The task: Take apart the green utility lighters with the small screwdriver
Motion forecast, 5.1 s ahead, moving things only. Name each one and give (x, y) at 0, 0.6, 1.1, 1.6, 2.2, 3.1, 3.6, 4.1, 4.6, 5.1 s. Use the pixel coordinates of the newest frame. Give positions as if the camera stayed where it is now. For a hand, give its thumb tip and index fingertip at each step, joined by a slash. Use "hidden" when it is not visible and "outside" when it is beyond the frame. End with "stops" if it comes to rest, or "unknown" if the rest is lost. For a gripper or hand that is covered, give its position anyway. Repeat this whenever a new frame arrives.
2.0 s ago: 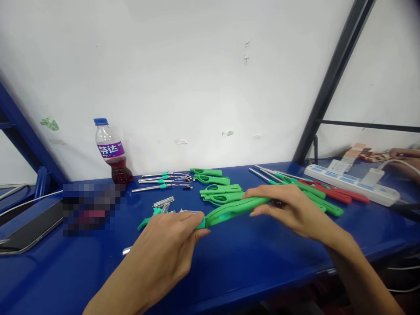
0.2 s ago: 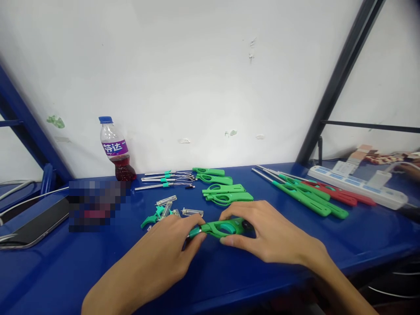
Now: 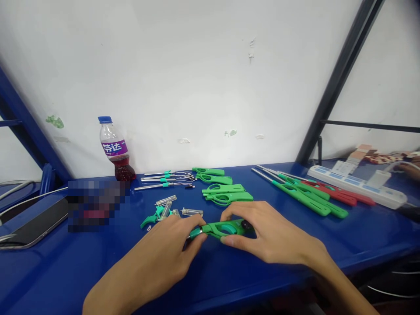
green lighter lower shell: (228, 232) (227, 234) (224, 244) (235, 244) (237, 245) (244, 244) (245, 244) (241, 239) (236, 239) (241, 247)
green lighter upper shell: (228, 227) (226, 229) (227, 219) (251, 214) (278, 212) stops
metal nozzle tube with wires: (195, 233) (193, 237) (190, 241) (188, 242) (147, 252) (147, 264) (149, 264) (147, 265) (139, 270) (142, 268)
clear fuel tank: hidden hidden hidden (247, 236) (242, 236) (241, 230) (241, 226) (238, 222) (240, 212) (233, 219)
teal lighter trigger: (228, 228) (225, 230) (222, 240) (222, 240) (222, 242) hidden hidden hidden hidden hidden
small screwdriver: (247, 226) (241, 226) (244, 221) (264, 212) (259, 224) (259, 222) (263, 220) (263, 218) (267, 210) (265, 216)
left hand: (204, 232)/(208, 235) (203, 235)/(201, 245) (197, 238)/(196, 248) (191, 243)/(201, 240) (207, 235)/(212, 244) (222, 234)/(225, 237) (223, 231)/(225, 238) (214, 231)/(225, 235) (203, 237)/(228, 216) (214, 227)/(219, 239)
right hand: (220, 238)/(222, 227) (218, 238)/(224, 229) (218, 230)/(223, 224) (243, 222)/(244, 212) (246, 242)/(241, 235) (243, 234)/(238, 231) (243, 226)/(236, 227) (248, 219)/(234, 222) (252, 209)/(237, 213) (240, 214)/(229, 217)

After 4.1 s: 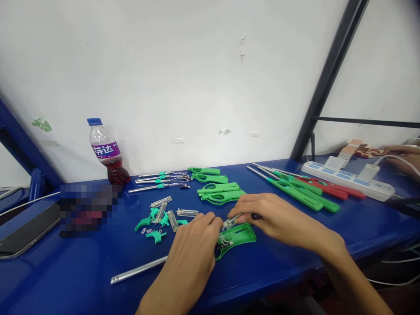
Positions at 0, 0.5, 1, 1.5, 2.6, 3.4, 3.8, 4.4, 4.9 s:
green lighter lower shell: (235, 238) (230, 239) (235, 246) (225, 250) stops
metal nozzle tube with wires: (141, 269) (132, 275) (135, 273) (172, 258) (177, 255) (177, 251) (181, 247) (186, 244) (188, 241)
clear fuel tank: (232, 221) (234, 211) (227, 218) (210, 221) (211, 227) stops
small screwdriver: (256, 216) (260, 208) (257, 214) (236, 218) (249, 227) (243, 231) hidden hidden hidden
left hand: (209, 231)/(220, 234) (198, 237)/(223, 215) (208, 227)/(214, 239) (172, 220)/(176, 232) (175, 249)/(182, 243) (181, 245)/(189, 253) (184, 244)/(193, 248) (187, 244)/(196, 247) (189, 238)/(196, 247)
right hand: (242, 218)/(228, 221) (245, 207)/(231, 212) (233, 214)/(223, 217) (213, 219)/(207, 219) (232, 261)/(230, 239) (233, 263)/(234, 246) (231, 262)/(232, 245) stops

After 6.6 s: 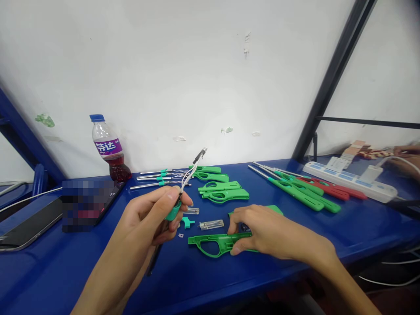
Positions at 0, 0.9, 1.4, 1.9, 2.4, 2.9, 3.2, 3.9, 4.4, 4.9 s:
green lighter lower shell: (222, 243) (222, 243) (221, 243) (221, 242) (225, 242) (230, 236) (254, 242) (252, 244) (238, 218) (229, 207)
green lighter upper shell: (272, 209) (272, 209) (272, 209) (272, 209) (257, 213) (264, 211) (258, 223) (255, 238) (239, 213) (230, 203)
metal nozzle tube with wires: (173, 212) (159, 207) (157, 179) (162, 187) stops
clear fuel tank: (212, 225) (212, 225) (212, 225) (212, 225) (212, 225) (212, 225) (212, 225) (203, 225) stops
left hand: (189, 190)/(190, 207) (168, 189)/(172, 205) (168, 174)/(166, 178) (173, 190)/(170, 186) (172, 182)/(173, 183) (243, 279)/(242, 253) (252, 270)/(255, 252) (204, 242)/(211, 220) (206, 242)/(211, 223) (206, 243)/(210, 226)
right hand: (230, 256)/(233, 239) (230, 256)/(233, 239) (231, 254)/(233, 239) (231, 249)/(229, 233) (267, 216)/(263, 204) (279, 219)/(276, 214) (277, 229)/(270, 223) (275, 245)/(271, 238) (253, 217)/(252, 212) (244, 206)/(244, 200)

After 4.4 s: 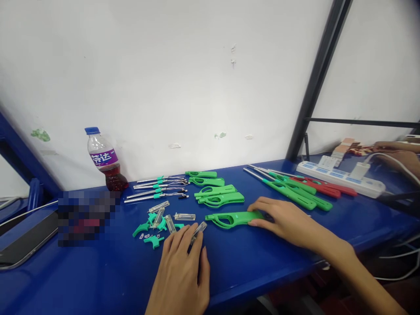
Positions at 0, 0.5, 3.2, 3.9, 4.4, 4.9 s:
green lighter lower shell: (235, 221) (226, 211) (216, 200) stops
green lighter upper shell: (235, 217) (226, 207) (216, 197) stops
clear fuel tank: (198, 230) (196, 229) hidden (184, 229) stops
small screwdriver: hidden hidden hidden hidden (295, 176) (259, 191)
green utility lighter: (291, 193) (291, 193) hidden hidden (217, 247) (218, 249)
right hand: (248, 220)/(247, 215) (240, 210)/(240, 204) unknown

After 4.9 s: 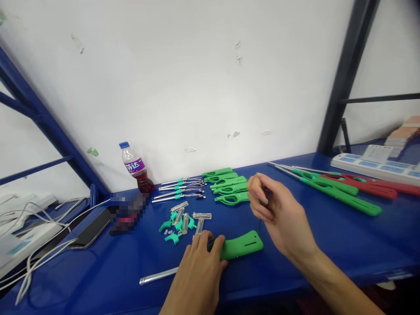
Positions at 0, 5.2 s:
small screwdriver: (266, 194) (245, 201)
right hand: (256, 173)/(263, 201) (240, 184)/(240, 187)

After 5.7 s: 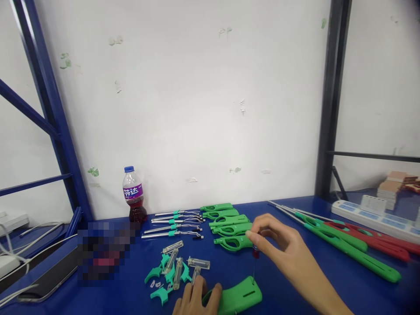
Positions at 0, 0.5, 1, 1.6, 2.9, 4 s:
small screwdriver: (256, 252) (254, 253) (257, 260) (251, 250) (275, 277) (278, 284)
green utility lighter: hidden (229, 300) (227, 299) (226, 301) outside outside
right hand: (249, 229)/(252, 241) (248, 229)/(247, 234) (244, 236)/(250, 242) (246, 257)/(240, 244) (270, 275)/(264, 254) (276, 282)/(262, 259)

